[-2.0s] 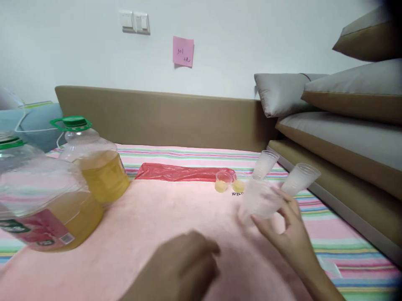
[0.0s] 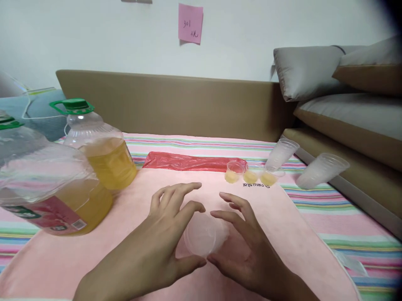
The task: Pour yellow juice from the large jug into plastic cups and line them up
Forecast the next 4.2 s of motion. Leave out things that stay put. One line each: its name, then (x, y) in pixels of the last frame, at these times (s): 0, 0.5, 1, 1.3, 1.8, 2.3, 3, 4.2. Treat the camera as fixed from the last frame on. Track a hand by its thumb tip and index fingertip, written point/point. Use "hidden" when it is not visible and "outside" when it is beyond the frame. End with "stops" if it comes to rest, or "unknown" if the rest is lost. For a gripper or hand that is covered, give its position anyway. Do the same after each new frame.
stack of clear plastic cups: (206, 234) (207, 235) (220, 220) (223, 218) (230, 218) (229, 217) (337, 192) (337, 200)
empty clear plastic cup: hidden (198, 237) (184, 238) (177, 239) (190, 237) stops
right hand: (211, 249)/(214, 217) (212, 248)/(215, 217) (225, 224)/(227, 204) (230, 221)/(231, 202) (223, 236)/(235, 196) (225, 234)/(233, 195) (323, 193)/(381, 185) (239, 225)/(250, 198)

